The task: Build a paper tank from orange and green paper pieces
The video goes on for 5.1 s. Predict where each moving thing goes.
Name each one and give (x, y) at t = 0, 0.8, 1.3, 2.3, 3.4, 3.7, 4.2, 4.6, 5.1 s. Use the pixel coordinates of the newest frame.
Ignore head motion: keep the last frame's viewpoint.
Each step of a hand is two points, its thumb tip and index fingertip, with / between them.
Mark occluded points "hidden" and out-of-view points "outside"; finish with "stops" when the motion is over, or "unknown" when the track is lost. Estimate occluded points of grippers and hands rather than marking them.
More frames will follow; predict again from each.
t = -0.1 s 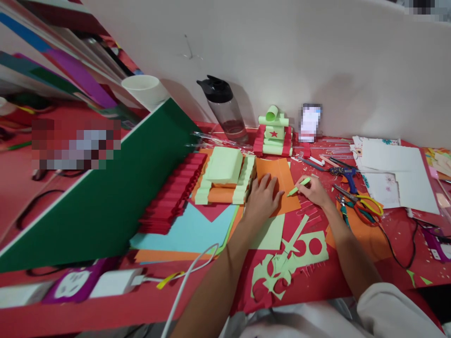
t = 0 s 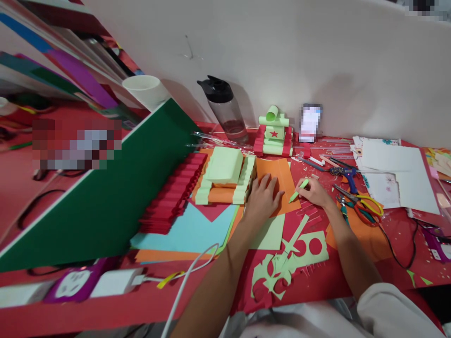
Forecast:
light green pen: (300, 190) (298, 194) (299, 195) (315, 164) (305, 164) (301, 170) (310, 180) (304, 183) (303, 183)
left hand: (281, 190)/(276, 178) (280, 190)/(277, 179) (280, 190)/(276, 179) (264, 195)/(278, 182) (283, 192)/(290, 185) (288, 193)/(289, 191) (282, 186)/(282, 184) (283, 188)/(285, 187) (297, 198)/(295, 199)
right hand: (296, 188)/(297, 191) (295, 193)/(297, 195) (296, 195)/(297, 197) (315, 178)/(307, 177) (298, 184)/(297, 180) (291, 189)/(293, 186) (313, 174)/(305, 181) (305, 179)/(304, 182) (295, 190)/(297, 195)

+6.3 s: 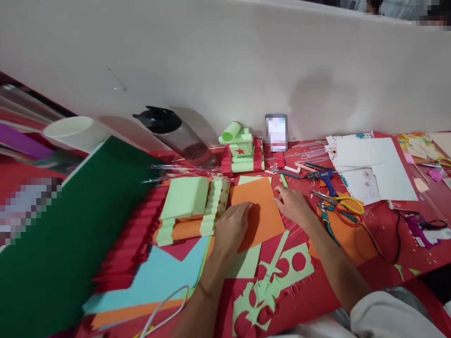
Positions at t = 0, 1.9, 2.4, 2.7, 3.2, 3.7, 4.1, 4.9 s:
orange paper sheet: (256, 212) (262, 182) (257, 181) (248, 181) (244, 179) (223, 166) (210, 171) (218, 176)
orange-handled scissors: (340, 211) (340, 211) (340, 211) (340, 211) (343, 211) (313, 215) (278, 219) (274, 219)
left hand: (247, 207)/(252, 206) (244, 205)/(233, 184) (257, 205)/(261, 215) (253, 203)/(258, 215) (259, 203)/(263, 216) (246, 190)/(247, 184) (240, 191)/(249, 191) (249, 196)/(260, 204)
right hand: (275, 199)/(274, 193) (281, 184)/(280, 175) (281, 187)/(276, 177) (337, 197)/(331, 191) (344, 208)/(333, 194) unknown

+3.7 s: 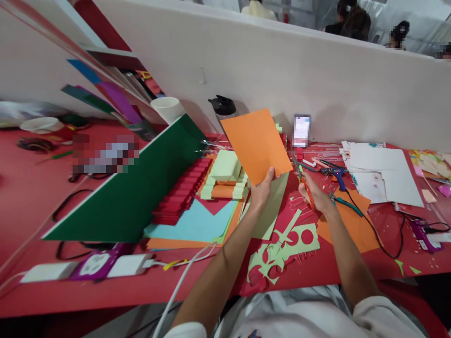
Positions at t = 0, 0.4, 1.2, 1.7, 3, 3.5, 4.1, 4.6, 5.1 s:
orange paper sheet: (258, 146) (247, 149) (253, 154) (254, 154) (257, 155) (257, 154) (263, 155) (264, 156) (278, 163)
orange-handled scissors: (323, 199) (294, 194) (291, 193) (291, 193) (291, 192) (291, 191) (292, 189) (292, 188) (306, 187)
left hand: (272, 167)/(271, 166) (267, 169)/(271, 172) (273, 174)/(279, 184) (273, 175)/(279, 185) (275, 175)/(279, 182) (275, 175)/(279, 182) (279, 176)/(282, 180) (279, 176)/(282, 177) (245, 167)/(266, 158)

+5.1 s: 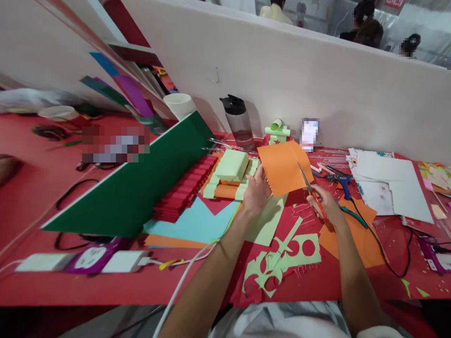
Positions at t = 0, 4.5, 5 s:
orange paper sheet: (285, 167) (278, 175) (282, 179)
left hand: (252, 169)/(273, 161) (280, 178)/(277, 174) (284, 182)/(281, 178)

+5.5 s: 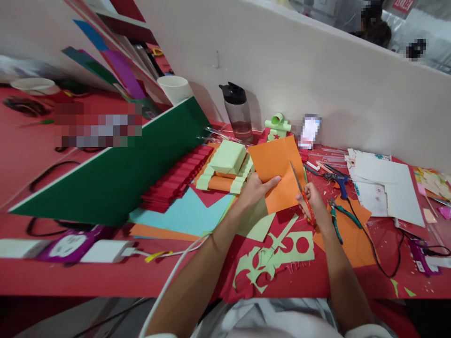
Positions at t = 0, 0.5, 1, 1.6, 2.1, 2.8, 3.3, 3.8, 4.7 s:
orange paper sheet: (279, 174) (281, 178) (281, 177) (281, 178) (283, 181) (283, 182) (285, 186) (286, 190) (288, 193)
left hand: (282, 177)/(278, 177) (286, 181)/(281, 180) (285, 180)/(282, 178) (277, 172)/(277, 173) (281, 175)/(280, 177) (282, 177)/(282, 176) (284, 179)/(284, 180) (289, 182)/(289, 182) (291, 185)/(290, 189)

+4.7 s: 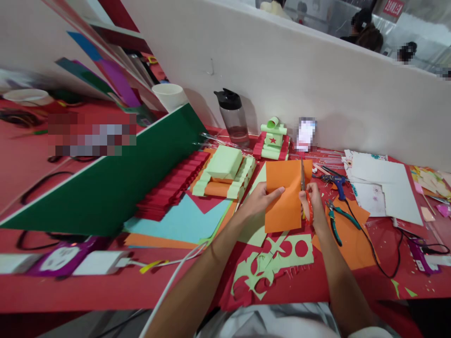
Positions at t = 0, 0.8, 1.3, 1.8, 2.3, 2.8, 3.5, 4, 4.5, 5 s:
orange paper sheet: (285, 196) (285, 198) (284, 202) (267, 192) stops
orange-handled scissors: (304, 188) (307, 189) (309, 191) (325, 185) (346, 204) (346, 208) (350, 219) stops
orange paper strip: hidden hidden (313, 179) (313, 179) (301, 192) (297, 195) (296, 193) (307, 196) (296, 203) (295, 210)
left hand: (288, 188)/(287, 192) (290, 191)/(288, 194) (290, 195)/(289, 197) (264, 186)/(262, 167) (298, 209)/(301, 198) (295, 206)/(301, 200) (293, 202)/(300, 197) (291, 193)/(294, 191) (293, 191)/(290, 183) (295, 196)/(290, 189)
right hand: (297, 191)/(305, 193) (299, 188)/(307, 192) (299, 189)/(308, 191) (315, 189)/(321, 183) (352, 211)/(342, 198) (349, 209)/(343, 202) (296, 208)/(297, 195) (305, 193)/(302, 186) (295, 212)/(294, 179) (295, 197)/(298, 195)

